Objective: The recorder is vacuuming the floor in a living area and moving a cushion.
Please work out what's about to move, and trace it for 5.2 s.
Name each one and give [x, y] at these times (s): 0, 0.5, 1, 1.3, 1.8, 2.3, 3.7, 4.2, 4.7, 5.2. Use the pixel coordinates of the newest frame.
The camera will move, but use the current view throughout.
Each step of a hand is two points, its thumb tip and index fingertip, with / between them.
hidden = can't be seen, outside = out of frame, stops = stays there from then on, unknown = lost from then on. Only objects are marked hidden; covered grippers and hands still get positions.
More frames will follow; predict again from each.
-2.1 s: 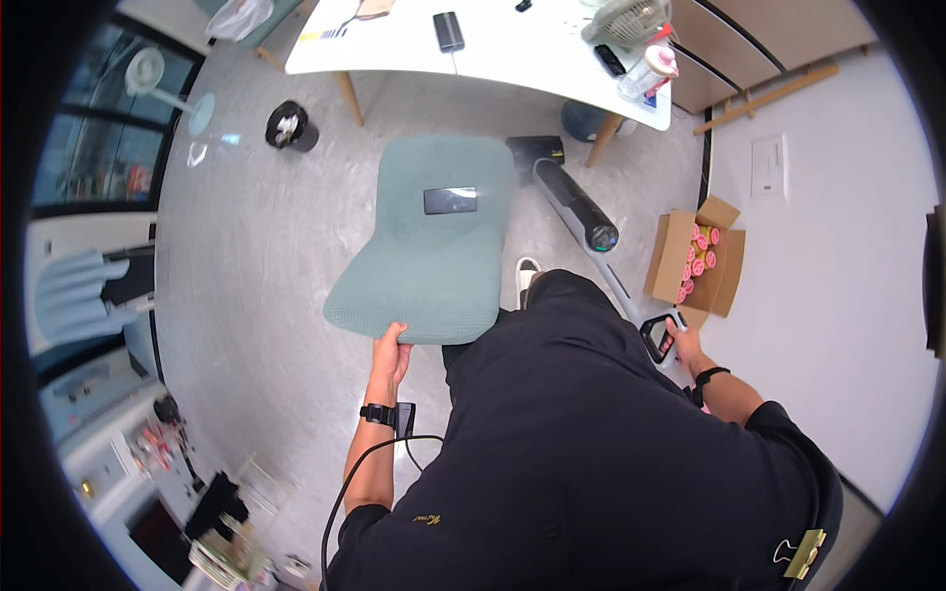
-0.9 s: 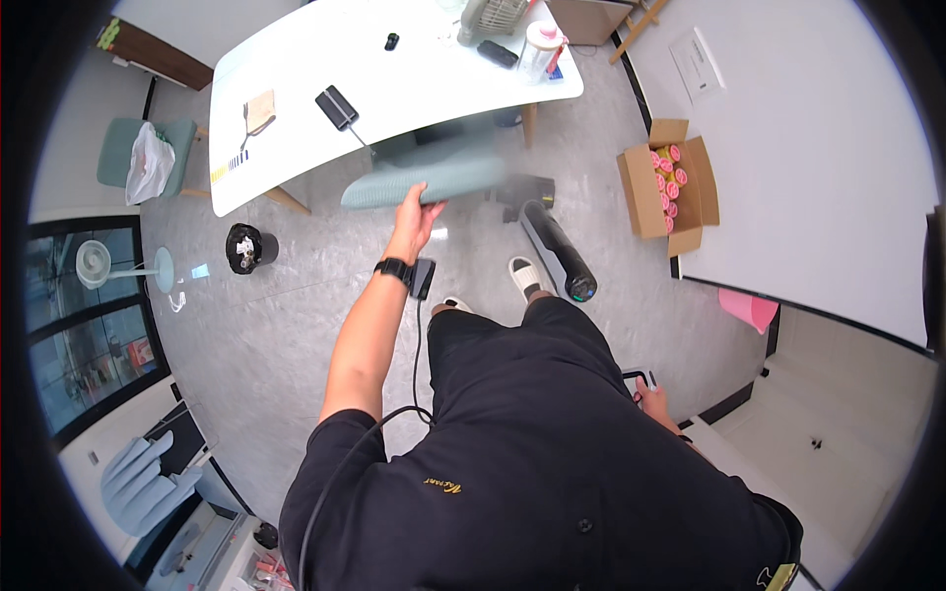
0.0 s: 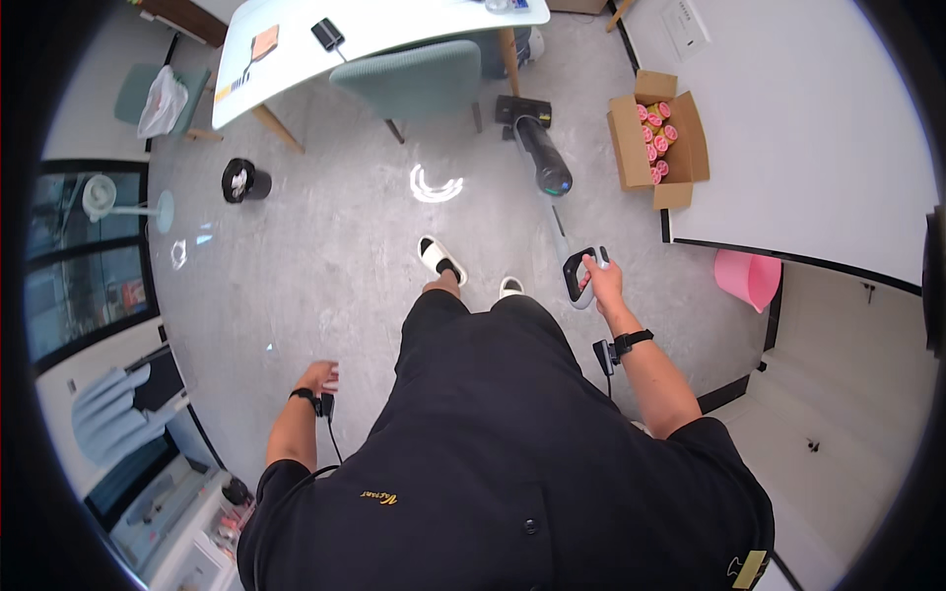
black and gray upright vacuum cleaner: [542, 155] [580, 266] [562, 284] [505, 263] [534, 330] [594, 396] [605, 408] [521, 384] [460, 345] [560, 399]
left hand: [336, 363]/[337, 366] [409, 426]/[408, 421] [447, 447]/[443, 440] [450, 475]/[445, 466] [450, 494]/[445, 486] [464, 485]/[460, 478] [496, 501]/[492, 493] [530, 517]/[524, 509] [571, 533]/[564, 528] [521, 505]/[518, 498]
right hand: [586, 255]/[590, 264] [645, 380]/[651, 385] [667, 355]/[673, 349] [607, 314]/[618, 308] [614, 395]/[625, 398] [643, 412]/[651, 420] [688, 451]/[697, 446] [597, 398]/[609, 403] [517, 354]/[529, 357] [660, 431]/[667, 435]

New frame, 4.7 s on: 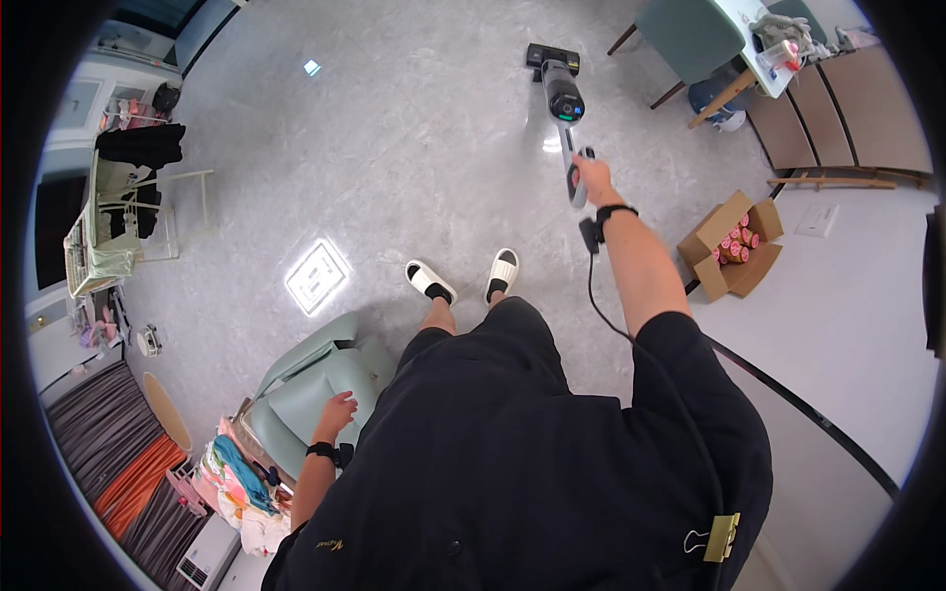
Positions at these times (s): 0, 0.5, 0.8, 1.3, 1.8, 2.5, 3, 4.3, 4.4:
black and gray upright vacuum cleaner: [562, 93] [538, 241] [540, 287] [517, 166] [492, 104] [519, 257] [462, 135] [419, 104] [410, 101]
left hand: [353, 400]/[351, 391] [350, 316]/[353, 311] [350, 292]/[354, 285] [345, 351]/[348, 346] [338, 378]/[339, 369] [319, 310]/[324, 304] [299, 297]/[303, 293] [237, 176]/[244, 173] [234, 180]/[242, 177]
right hand: [573, 156]/[576, 169] [573, 381]/[576, 392] [590, 430]/[598, 435] [571, 280]/[577, 292] [526, 182]/[531, 195] [596, 395]/[608, 398] [525, 259]/[539, 270] [487, 195]/[505, 197] [482, 186]/[498, 188]

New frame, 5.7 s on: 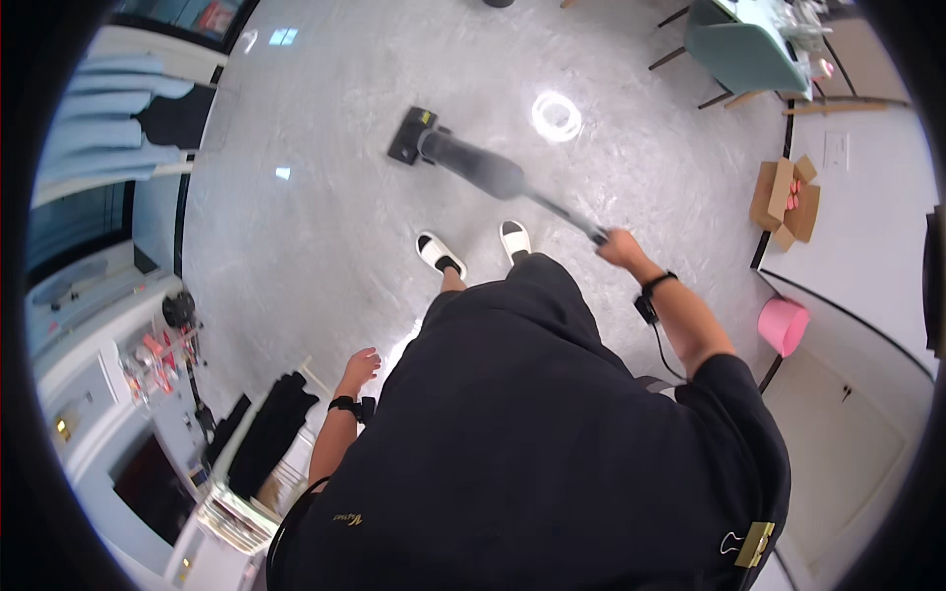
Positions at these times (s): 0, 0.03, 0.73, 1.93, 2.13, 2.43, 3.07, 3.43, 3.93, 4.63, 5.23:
black and gray upright vacuum cleaner: [479, 167] [486, 173] [508, 162] [518, 205] [526, 184] [561, 109] [574, 89] [550, 134] [586, 80] [583, 109] [608, 55]
left hand: [376, 356]/[375, 349] [371, 352]/[371, 345] [333, 295]/[334, 289] [316, 229]/[319, 221] [323, 224]/[326, 216] [303, 259]/[304, 248] [304, 217]/[308, 207] [423, 136]/[430, 132] [560, 148]/[558, 171] [379, 73]/[371, 66] [356, 74]/[362, 74]
right hand: [596, 248]/[604, 244] [601, 259]/[610, 255] [555, 267]/[563, 278] [577, 308]/[582, 319] [581, 281]/[585, 294] [582, 188]/[584, 199] [560, 155]/[559, 167] [543, 167]/[547, 180] [565, 93]/[562, 100] [601, 145]/[603, 156] [633, 63]/[649, 66]

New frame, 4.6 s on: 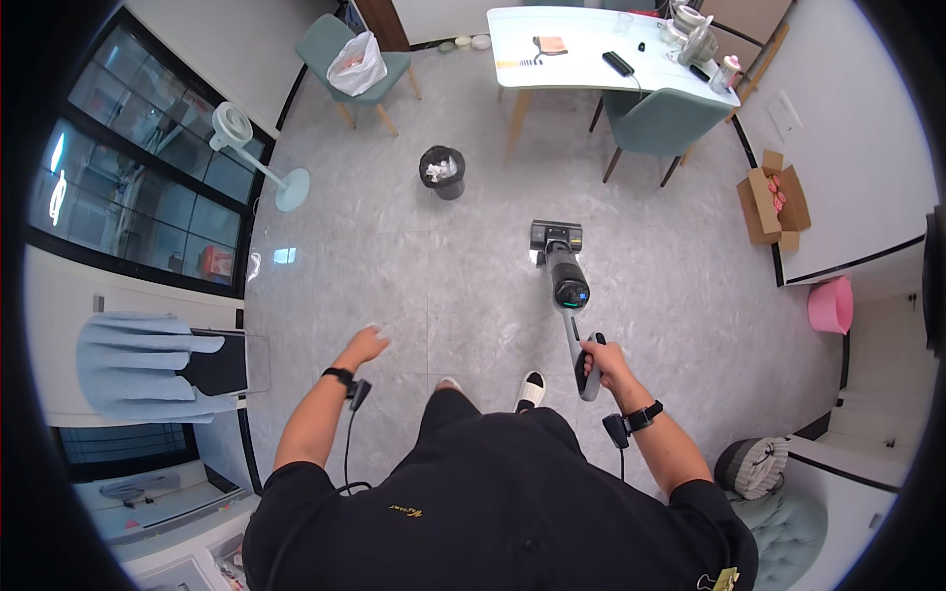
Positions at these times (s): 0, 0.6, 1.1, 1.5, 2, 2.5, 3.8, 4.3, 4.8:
black and gray upright vacuum cleaner: [566, 278] [567, 216] [579, 182] [587, 140] [586, 163] stops
peach cloth with gray trim: [550, 46] [550, 46] [550, 46] [550, 46] [550, 46] [550, 46] [535, 52] [407, 3] [355, 125]
left hand: [387, 339]/[378, 331] [368, 334]/[373, 332] [356, 290]/[358, 294] [356, 295]/[358, 300] [395, 279]/[398, 288] [409, 302]/[413, 311] [392, 287]/[397, 296] [402, 300]/[408, 308] [426, 331]/[433, 340]
right hand: [584, 342]/[589, 351] [580, 250]/[594, 239] [614, 119]/[622, 118] [605, 113]/[615, 108] [608, 60]/[617, 64] [587, 44]/[600, 47] [535, 42]/[539, 48] outside [374, 128]/[370, 130]

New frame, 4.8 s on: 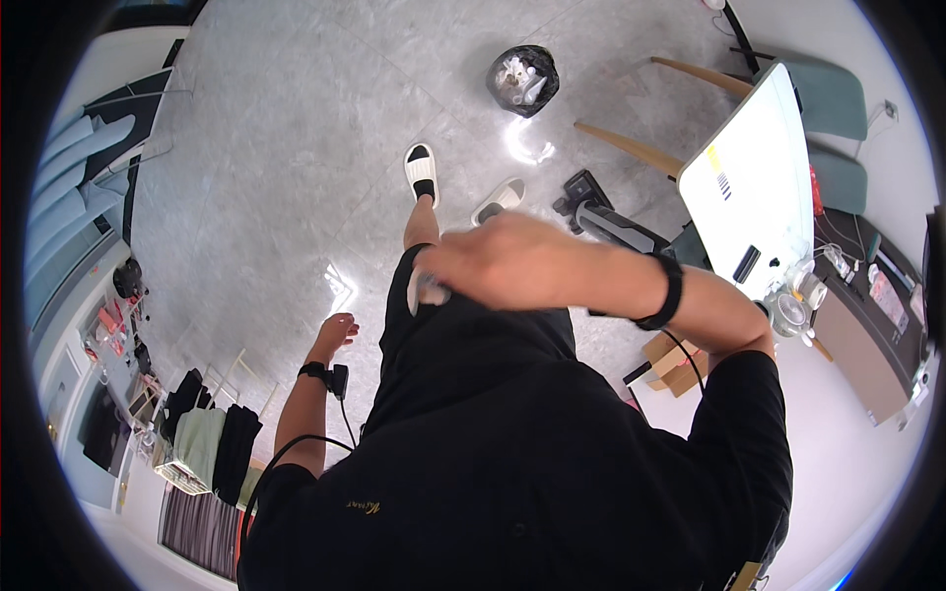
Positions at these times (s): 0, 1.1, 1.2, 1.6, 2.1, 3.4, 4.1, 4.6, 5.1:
peach cloth with gray trim: [426, 287] [475, 207] [458, 208] [533, 183] [473, 216] [368, 424] [368, 436] [434, 448] [520, 452]
left hand: [352, 316]/[354, 317] [360, 360]/[366, 364] [365, 358]/[370, 360] [374, 333]/[379, 334] [366, 298]/[364, 289] [371, 432]/[378, 422] [373, 446]/[369, 426] [440, 450]/[435, 442] [504, 493]/[498, 473]
right hand: [459, 277]/[447, 265] [480, 204]/[484, 202] [480, 211]/[484, 202] [535, 191]/[541, 198] [477, 211]/[483, 210] [354, 432]/[355, 424] [376, 436]/[366, 433] [427, 446]/[429, 441] [521, 455]/[519, 452]

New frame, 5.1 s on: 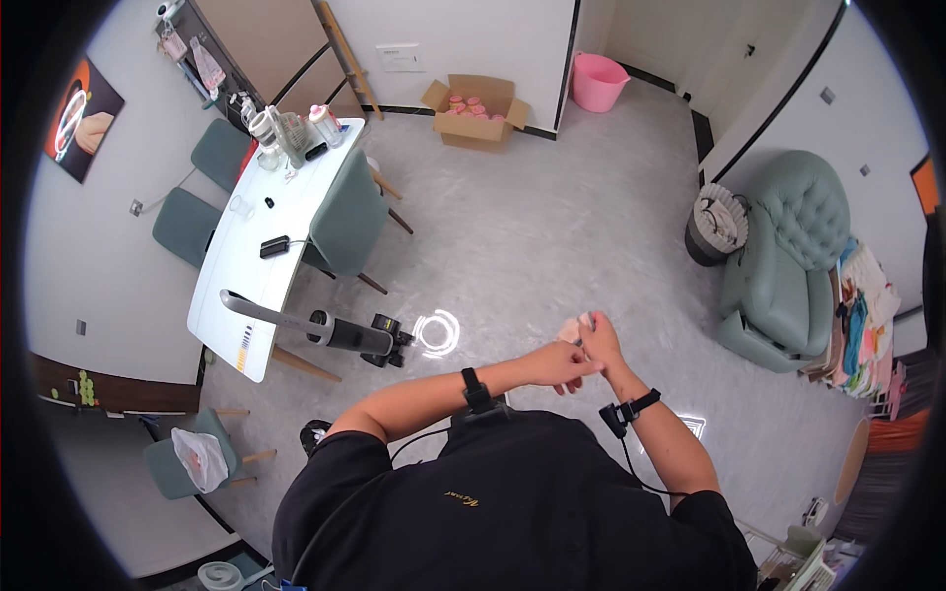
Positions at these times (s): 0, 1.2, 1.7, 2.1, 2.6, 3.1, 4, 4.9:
peach cloth with gray trim: [576, 329] [551, 150] [578, 200] [537, 221] [554, 194] [567, 190] [477, 269] [463, 257]
left hand: [602, 365]/[582, 379] [609, 186]/[602, 192] [467, 275]/[458, 282] [456, 337]/[458, 347] [473, 320]/[477, 327] [481, 317]/[483, 325] [536, 367]/[542, 371] [525, 345]/[531, 349]
right hand: [583, 323]/[586, 321] [559, 138]/[553, 139] [575, 197]/[576, 203] [553, 210]/[555, 209] [559, 190]/[560, 194] [581, 186]/[582, 188] [498, 262]/[496, 264] [479, 263]/[478, 264]

